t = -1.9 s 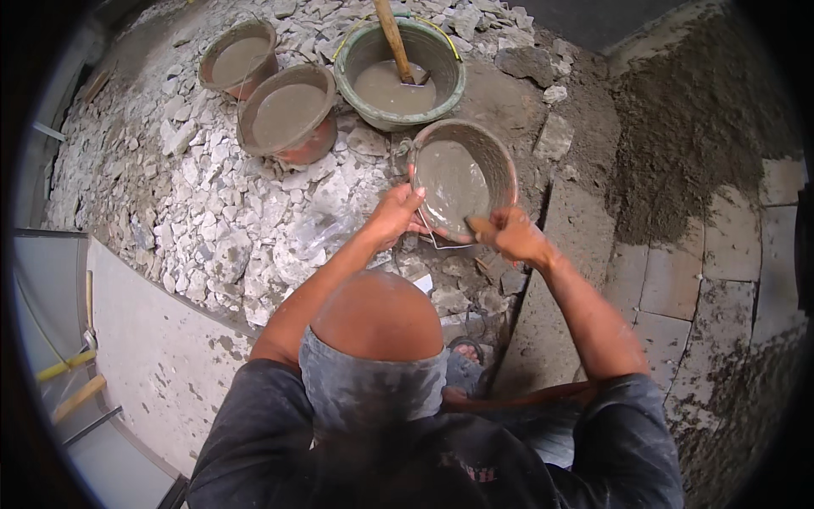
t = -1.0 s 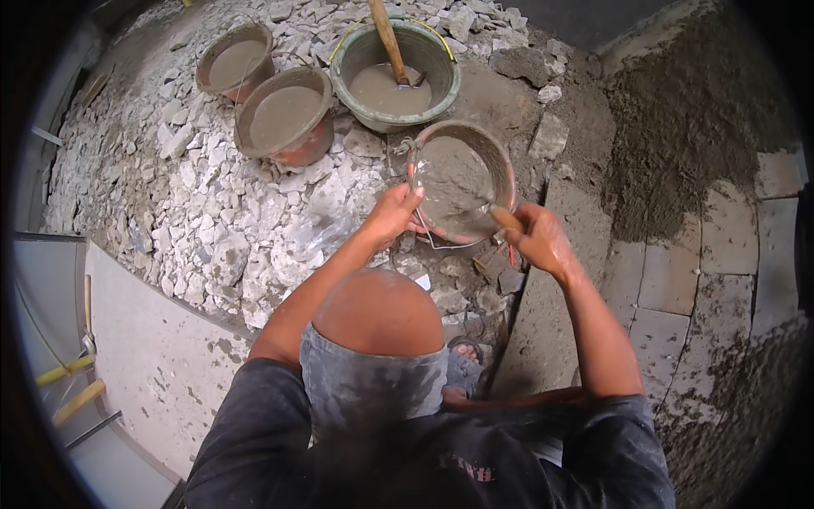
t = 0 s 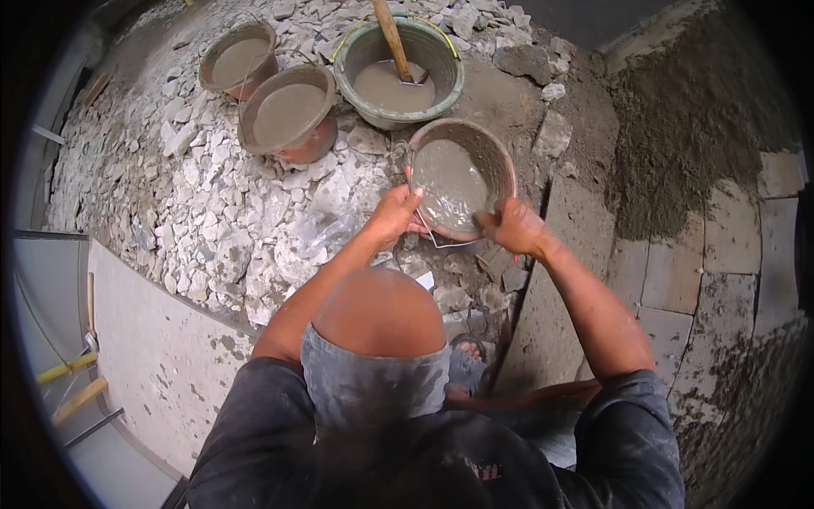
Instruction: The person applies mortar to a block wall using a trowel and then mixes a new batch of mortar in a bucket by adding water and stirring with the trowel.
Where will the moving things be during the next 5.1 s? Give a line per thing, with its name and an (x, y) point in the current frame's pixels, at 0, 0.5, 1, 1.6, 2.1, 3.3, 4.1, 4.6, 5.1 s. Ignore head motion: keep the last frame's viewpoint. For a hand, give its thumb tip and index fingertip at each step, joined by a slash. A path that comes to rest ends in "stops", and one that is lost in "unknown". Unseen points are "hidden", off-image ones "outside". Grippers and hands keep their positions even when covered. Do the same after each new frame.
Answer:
wooden-handled trowel: (473, 214) (486, 210) (500, 159) (479, 203) (474, 219) (485, 217) (489, 200) (483, 220) (473, 202)
left hand: (421, 194)/(428, 200) (421, 191)/(428, 198) (421, 183)/(426, 195) (425, 178)/(429, 189) (426, 191)/(430, 199) (434, 187)/(438, 197) (427, 193)/(432, 202) (429, 187)/(435, 195) (403, 193)/(412, 198)
right hand: (486, 222)/(499, 225) (499, 208)/(508, 209) (530, 187)/(529, 182) (513, 237)/(520, 238) (491, 224)/(500, 226) (499, 233)/(512, 226) (512, 217)/(521, 213) (498, 240)/(511, 243) (504, 238)/(515, 229)

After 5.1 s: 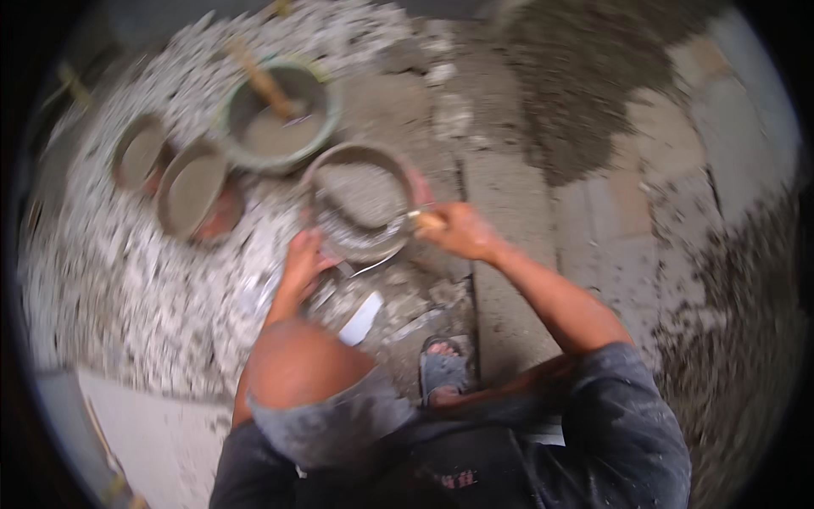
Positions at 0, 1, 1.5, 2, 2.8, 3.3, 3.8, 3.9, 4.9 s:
wooden-handled trowel: (382, 214) (637, 193) (378, 192) (378, 219) (528, 124) (466, 208) (363, 223) (369, 215) (625, 207)
left hand: (317, 229)/(328, 230) (160, 206)/(166, 190) (319, 238)/(311, 250) (300, 218)/(286, 230) (156, 192)/(162, 185) (273, 165)/(252, 156) (259, 203)/(238, 186) (263, 197)/(244, 180) (268, 167)/(261, 170)
right hand: (422, 236)/(433, 223) (652, 254)/(654, 248) (413, 207)/(418, 204) (424, 253)/(427, 242) (563, 183)/(560, 171) (517, 256)/(521, 248) (414, 247)/(420, 243) (423, 250)/(427, 239) (631, 260)/(635, 260)

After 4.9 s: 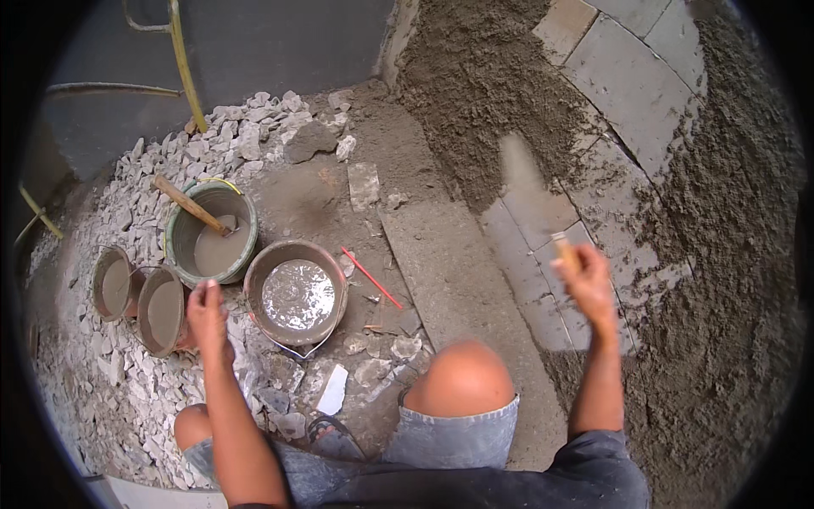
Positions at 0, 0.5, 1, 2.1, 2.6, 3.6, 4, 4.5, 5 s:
wooden-handled trowel: (539, 210) (314, 285) (304, 296) (404, 262) (312, 289) (320, 289) stops
left hand: (211, 281)/(210, 283) (258, 306)/(247, 317) (217, 282)/(211, 283) (229, 271)/(221, 281) (223, 284)/(204, 287) (244, 236)/(250, 243) (234, 228)/(235, 234) (259, 240)/(264, 248) (220, 236)/(220, 243)
right hand: (555, 261)/(564, 258) (339, 295)/(343, 290) (346, 312)/(351, 297) (452, 295)/(467, 288) (352, 294)/(350, 287) (484, 356)/(481, 357) (475, 356)/(474, 356) (464, 363)/(465, 366) (446, 354)/(447, 357)

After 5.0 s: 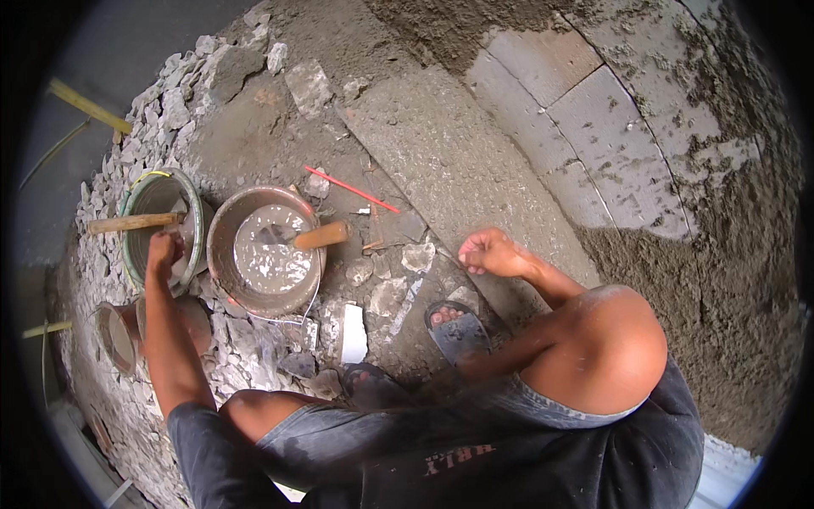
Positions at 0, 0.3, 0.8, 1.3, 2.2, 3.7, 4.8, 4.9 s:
reddish mortar bucket with wire handle: (266, 252) (266, 252) (266, 252) (266, 252) (271, 262) (318, 358) (453, 374) (449, 369)
wooden-handled trowel: (285, 238) (285, 238) (285, 238) (285, 238) (285, 238) (285, 238) (457, 394) (458, 393)
left hand: (175, 230)/(178, 237) (188, 247)/(192, 248) (214, 260)/(225, 247) (155, 296)/(158, 303) (235, 298)/(240, 311) (295, 390)/(298, 410) (434, 410)/(431, 412) (435, 407)/(430, 406)
right hand: (461, 259)/(462, 261) (485, 270)/(486, 274) (406, 253)/(407, 251) (394, 256)/(398, 264) (306, 189)/(316, 215) (355, 308)/(363, 309) (514, 383)/(501, 369) (523, 379)/(488, 369)

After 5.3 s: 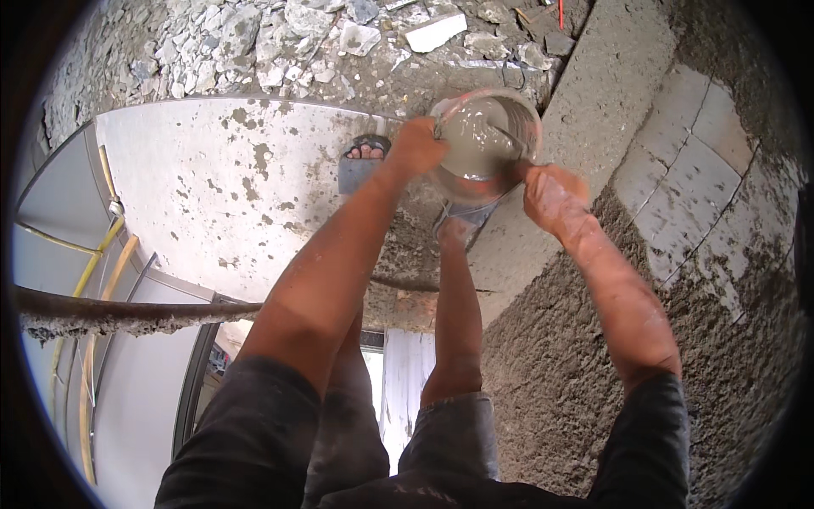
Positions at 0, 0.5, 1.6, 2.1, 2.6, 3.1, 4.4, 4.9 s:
reddish mortar bucket with wire handle: (485, 144) (462, 139) (444, 138) (546, 211) (700, 452) hidden hidden hidden
wooden-handled trowel: (511, 146) (479, 167) (525, 202) (723, 275) outside hidden hidden hidden
left hand: (443, 142)/(433, 134) (418, 151)/(409, 150) (384, 155)/(390, 144) (436, 243)/(449, 228) outside unknown
right hand: (535, 184)/(530, 173) (498, 213)/(495, 192) (468, 260)/(480, 232) (678, 280)/(679, 269) (646, 483)/(652, 452) unknown

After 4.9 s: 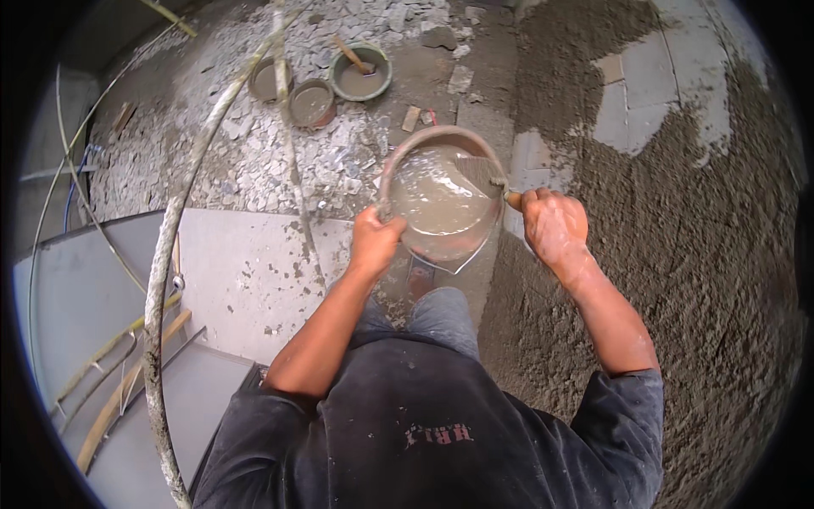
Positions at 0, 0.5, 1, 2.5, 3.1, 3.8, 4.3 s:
reddish mortar bucket with wire handle: (443, 195) (397, 182) (377, 194) (375, 154) (429, 161) (405, 134) (388, 143)
wooden-handled trowel: (488, 181) (421, 198) (595, 157) (461, 157) (512, 139) (440, 157) (681, 151)
left hand: (403, 222)/(404, 212) (361, 215)/(356, 210) (345, 233)/(338, 226) (351, 189)/(344, 180) (392, 189)/(388, 182) (363, 168)/(358, 162) (351, 181)/(342, 173)
right hand: (524, 205)/(533, 209) (467, 237)/(469, 223) (596, 200)/(592, 201) (495, 189)/(491, 185) (550, 169)/(558, 170) (485, 205)/(488, 188) (672, 188)/(667, 191)

